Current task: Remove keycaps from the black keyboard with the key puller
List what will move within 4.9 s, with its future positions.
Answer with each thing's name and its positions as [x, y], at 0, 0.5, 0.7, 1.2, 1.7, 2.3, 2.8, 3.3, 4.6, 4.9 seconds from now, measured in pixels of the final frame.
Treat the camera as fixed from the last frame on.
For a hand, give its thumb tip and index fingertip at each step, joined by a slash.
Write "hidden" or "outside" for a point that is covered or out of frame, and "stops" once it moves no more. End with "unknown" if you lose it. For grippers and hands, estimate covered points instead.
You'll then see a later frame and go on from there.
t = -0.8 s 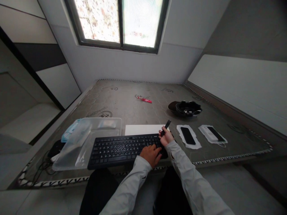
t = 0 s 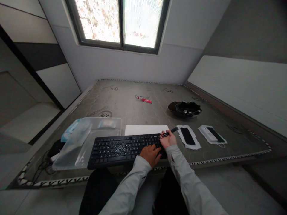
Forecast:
black key puller: [170, 132] [166, 129] [166, 129] [166, 129] [160, 126] [157, 125] [159, 126] [159, 126] [165, 130] [170, 127]
left hand: [161, 156]/[161, 149] [161, 156]/[161, 149] [161, 156]/[161, 150] [161, 156]/[161, 149] [161, 156]/[161, 150] [161, 156]/[161, 150] [161, 156]/[161, 149] [161, 156]/[161, 150] [153, 149]/[155, 140] [153, 149]/[156, 141]
right hand: [168, 127]/[167, 132] [164, 126]/[164, 130] [163, 126]/[163, 130] [162, 129]/[163, 131] [157, 128]/[158, 130] [154, 126]/[156, 129] [156, 128]/[155, 132] [156, 127]/[156, 132] [161, 127]/[160, 134] [167, 125]/[166, 131]

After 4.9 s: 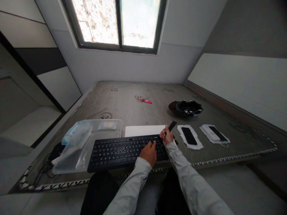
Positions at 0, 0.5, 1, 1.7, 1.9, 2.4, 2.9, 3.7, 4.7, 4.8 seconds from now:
black key puller: [170, 128] [163, 135] [181, 127] [170, 127] [169, 127] [177, 124] [179, 125] [169, 130] stops
right hand: [167, 125]/[166, 132] [159, 140]/[160, 140] [175, 130]/[176, 131] [169, 131]/[170, 130] [169, 131]/[169, 131] [175, 125]/[174, 128] [175, 125]/[172, 129] [165, 129]/[165, 133] stops

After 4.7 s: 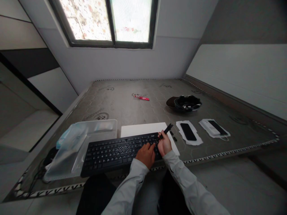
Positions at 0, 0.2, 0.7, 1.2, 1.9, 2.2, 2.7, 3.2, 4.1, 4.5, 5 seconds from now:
black key puller: [166, 131] [165, 130] [164, 130] [161, 129] [160, 129] [158, 130] [158, 131] [162, 133] [160, 139] [180, 129] [170, 129]
right hand: [162, 130]/[162, 133] [161, 128]/[161, 132] [160, 128]/[160, 133] [157, 129]/[158, 134] [156, 129]/[155, 134] [154, 130]/[154, 135] [154, 130]/[154, 137] [157, 131]/[156, 137] [156, 144]/[157, 141] [175, 134]/[177, 132] [171, 132]/[170, 129]

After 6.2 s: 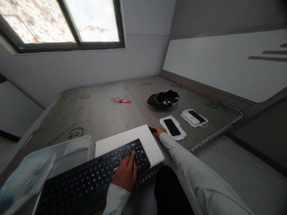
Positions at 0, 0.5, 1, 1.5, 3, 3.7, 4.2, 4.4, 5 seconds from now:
black key puller: [152, 130] [157, 127] [156, 132] [146, 141] hidden [140, 152] [145, 141] [143, 150] [165, 132]
left hand: [133, 162]/[134, 151] [133, 163]/[134, 152] [134, 166]/[136, 155] [134, 167]/[136, 156] [133, 166]/[134, 155] [133, 166]/[136, 157] [133, 166]/[135, 155] [133, 167]/[135, 155] [133, 163]/[135, 153]
right hand: [154, 134]/[153, 130] [156, 130]/[157, 129] [152, 136]/[152, 139] [143, 139]/[145, 147] unknown

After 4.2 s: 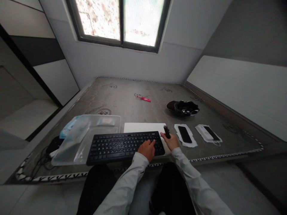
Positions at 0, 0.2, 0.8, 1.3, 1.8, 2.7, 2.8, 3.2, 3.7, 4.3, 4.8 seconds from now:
black key puller: [167, 132] [162, 139] [181, 133] [172, 131] [171, 131] [181, 134] [183, 135] [174, 136] [171, 136] stops
right hand: [161, 134]/[163, 138] [158, 142]/[160, 143] [176, 137]/[177, 138] [169, 134]/[172, 136] [169, 133]/[171, 135] unknown

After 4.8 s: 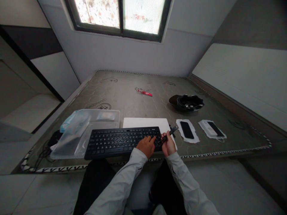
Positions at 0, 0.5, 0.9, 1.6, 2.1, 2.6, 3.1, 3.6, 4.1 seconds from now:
black key puller: [170, 133] [165, 129] [164, 128] [165, 127] [160, 129] [159, 134] [172, 133] [164, 137] [184, 133]
small black keycap: hidden hidden hidden hidden hidden hidden hidden [158, 138] [177, 135]
right hand: [168, 130]/[165, 136] [162, 128]/[160, 134] [162, 128]/[159, 133] [161, 129]/[159, 132] [157, 129]/[155, 130] [155, 132]/[154, 134] [168, 130]/[165, 136] [159, 139]/[161, 140] [176, 135]/[177, 136]

